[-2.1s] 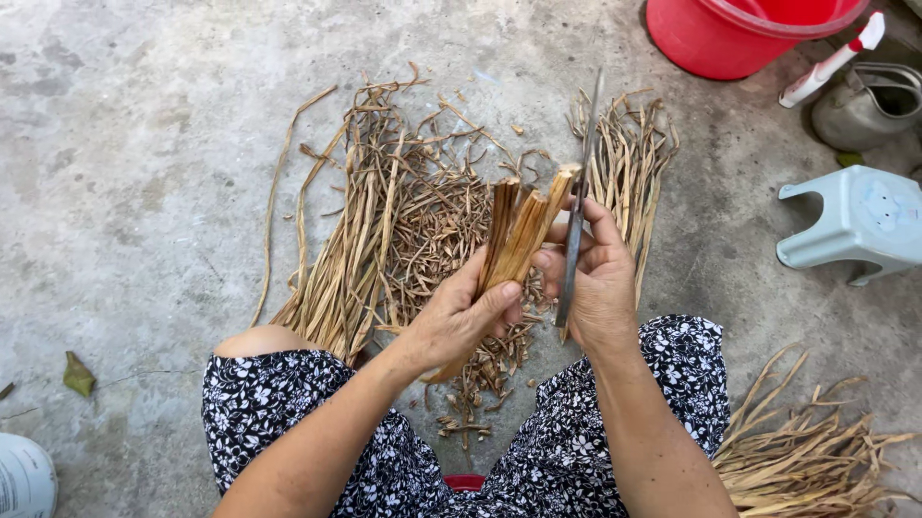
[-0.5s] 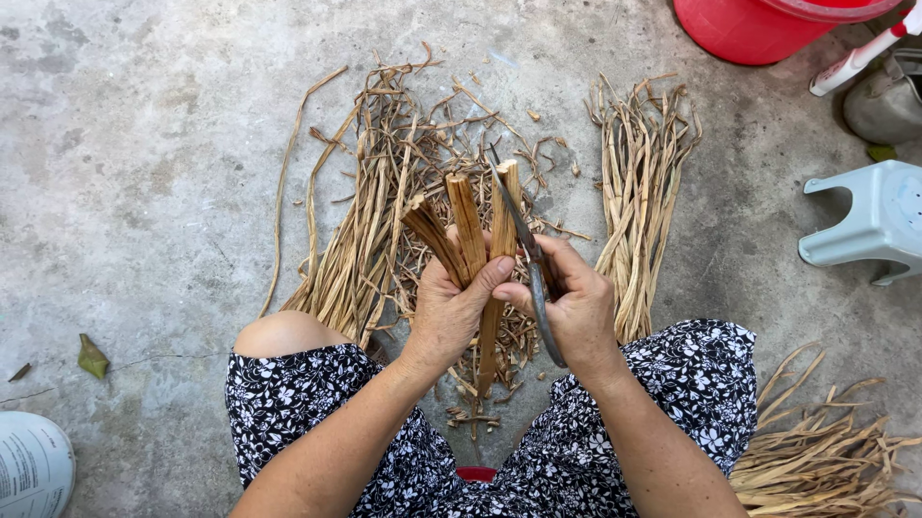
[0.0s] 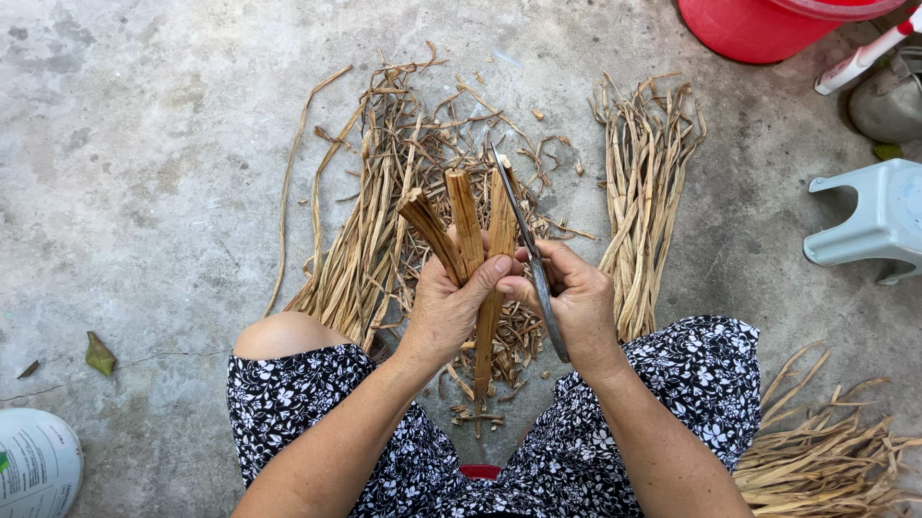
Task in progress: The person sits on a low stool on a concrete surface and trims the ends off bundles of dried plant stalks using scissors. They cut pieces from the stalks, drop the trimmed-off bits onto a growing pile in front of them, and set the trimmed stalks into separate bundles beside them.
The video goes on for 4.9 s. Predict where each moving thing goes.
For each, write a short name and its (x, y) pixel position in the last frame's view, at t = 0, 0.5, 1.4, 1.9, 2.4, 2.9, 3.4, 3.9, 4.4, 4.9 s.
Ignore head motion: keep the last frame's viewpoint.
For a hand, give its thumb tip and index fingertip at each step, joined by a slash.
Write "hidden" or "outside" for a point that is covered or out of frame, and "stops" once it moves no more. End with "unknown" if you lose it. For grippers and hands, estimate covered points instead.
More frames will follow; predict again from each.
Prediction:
metal scissors: (533, 253) (538, 250) (578, 248) (571, 254) (600, 228) (600, 226) (523, 263) (517, 264) (558, 238) (575, 239)
bunch of dried stalks: (483, 273) (483, 281) (502, 286) (509, 291) (502, 296) (496, 294) (468, 277) (467, 278) (481, 285) (494, 303)
left hand: (498, 261)/(495, 245) (502, 271)/(504, 256) (523, 287)/(529, 253) (534, 296)/(537, 260) (515, 289)/(530, 275) (520, 289)/(520, 278) (481, 252)/(488, 244) (483, 256)/(486, 245) (499, 269)/(513, 259) (517, 288)/(531, 304)
right hand: (503, 285)/(517, 251) (506, 283)/(522, 253) (526, 268)/(557, 228) (516, 274)/(548, 233) (547, 256)/(562, 216) (544, 257)/(565, 219) (484, 299)/(513, 230) (484, 291)/(497, 244) (513, 263)/(532, 227) (529, 264)/(555, 228)

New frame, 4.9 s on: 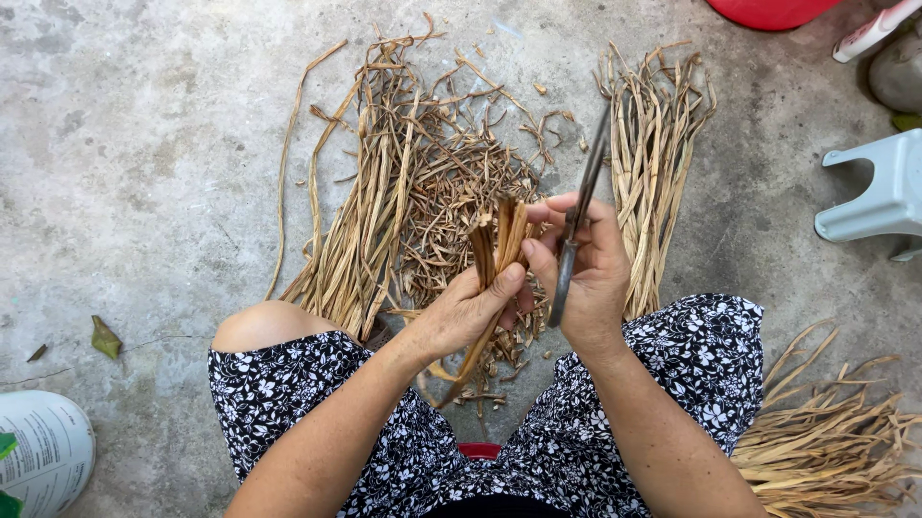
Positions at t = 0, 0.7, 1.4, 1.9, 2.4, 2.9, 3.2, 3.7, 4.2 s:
metal scissors: (576, 219) (590, 214) (627, 183) (579, 206) (511, 246) (538, 228) (568, 232) (583, 209) (564, 208)
bunch of dried stalks: (493, 285) (494, 303) (493, 264) (464, 267) (456, 259) (460, 261) (472, 262) (476, 273) (470, 263)
left hand: (515, 270)/(532, 286) (523, 333)/(531, 308) (505, 265)/(507, 225) (502, 251)/(503, 243) (483, 232)/(482, 225) (483, 233)/(486, 226) (506, 247)/(491, 235) (490, 232)/(501, 236) (499, 246)/(502, 236)
right hand: (528, 245)/(555, 207) (544, 255)/(551, 201) (567, 218)/(593, 176) (527, 238)/(555, 188) (471, 286)/(507, 217) (503, 255)/(515, 227) (507, 267)/(536, 221) (529, 254)/(545, 208) (515, 248)/(542, 196)

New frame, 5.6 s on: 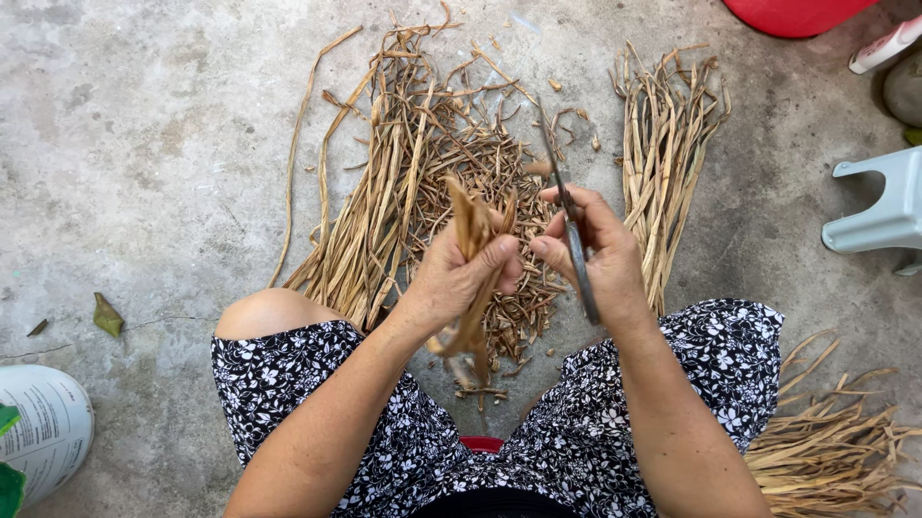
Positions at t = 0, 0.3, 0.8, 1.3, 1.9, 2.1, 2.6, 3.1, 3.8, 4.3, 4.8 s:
metal scissors: (569, 216) (565, 241) (578, 255) (605, 229) (558, 284) (528, 334) (497, 362) (560, 264) (580, 265) (576, 260) (585, 268)
bunch of dried stalks: (473, 266) (473, 278) (470, 268) (576, 203) (457, 275) (403, 243) (380, 266) (419, 234) (423, 262) (415, 279) (402, 286)
left hand: (508, 239)/(508, 237) (524, 276)/(517, 267) (516, 246)/(514, 249) (517, 235)/(493, 179) (378, 154)/(401, 135) (350, 159)/(373, 136) (343, 176)/(381, 153) (429, 237)/(449, 218) (445, 274)/(462, 248) (454, 292)/(459, 274) (455, 294)/(459, 266)
right hand: (531, 245)/(547, 195) (537, 280)/(547, 210) (538, 278)/(541, 220) (552, 224)/(584, 178) (516, 346)/(511, 302) (512, 382)/(499, 345) (525, 379)/(498, 362) (544, 306)/(546, 248) (567, 309)/(568, 246) (565, 310)/(565, 272) (570, 308)/(573, 260)

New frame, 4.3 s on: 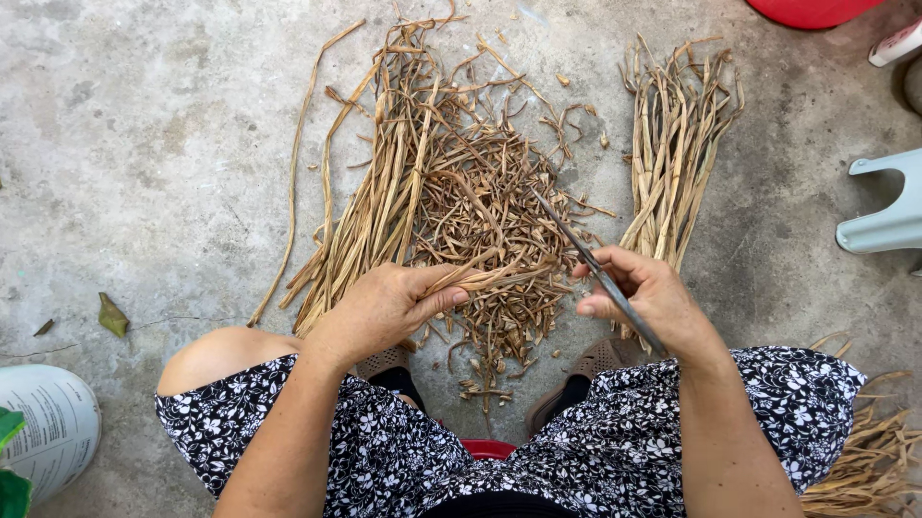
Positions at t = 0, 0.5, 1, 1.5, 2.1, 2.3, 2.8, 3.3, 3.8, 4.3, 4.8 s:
metal scissors: (591, 263) (600, 272) (570, 278) (565, 265) (568, 220) (572, 218) (475, 276) (701, 220) outside outside outside
bunch of dried stalks: (425, 285) (411, 292) (419, 292) (362, 220) (378, 241) (378, 239) (417, 218) (624, 239) (550, 183) (673, 107) (647, 211)
left hand: (465, 299)/(469, 279) (466, 300)/(470, 270) (471, 300)/(477, 271) (373, 225)/(395, 204) (382, 250)/(410, 239) (381, 244)/(406, 238) (417, 208)/(447, 218) (595, 332)/(601, 272) (544, 224)/(555, 240) (734, 65)/(709, 80) (633, 292)/(614, 255)
right hand: (579, 316)/(578, 275) (584, 314)/(586, 263) (558, 314)/(558, 289) (568, 289)/(533, 270) (566, 230)/(536, 230) (569, 228)/(543, 233) (446, 327)/(460, 257) (655, 205)/(668, 177) outside outside outside

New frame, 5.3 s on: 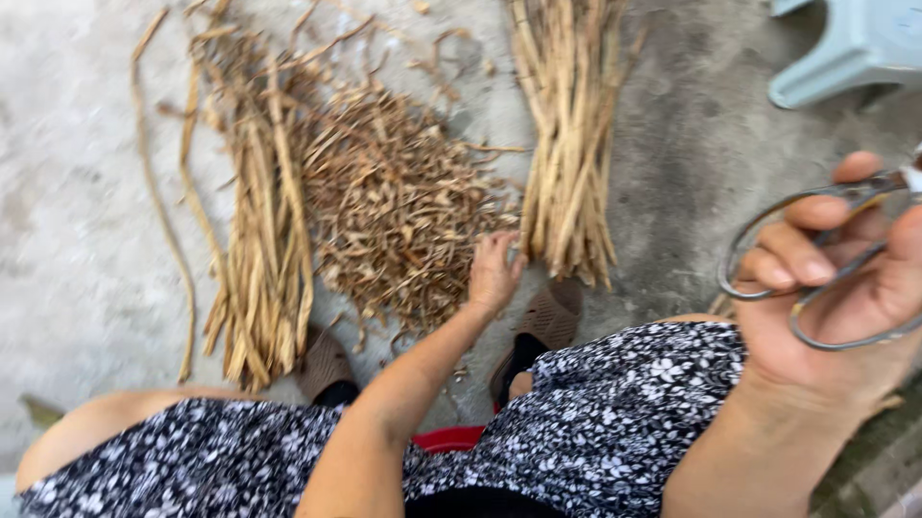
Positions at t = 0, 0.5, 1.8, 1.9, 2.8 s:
metal scissors: (872, 216) (711, 195) (599, 97) (569, 99) (434, 216)
bunch of dried stalks: hidden (273, 242) (204, 198) (124, 201) (390, 222)
left hand: (525, 256)/(518, 230) (286, 279)/(260, 279) (176, 183)/(197, 180) (43, 175)/(80, 171) (362, 209)/(433, 235)
right hand: (914, 234)/(858, 211) (761, 180)/(728, 166) (612, 102)/(578, 107) (571, 121)/(542, 113) (399, 252)/(397, 208)

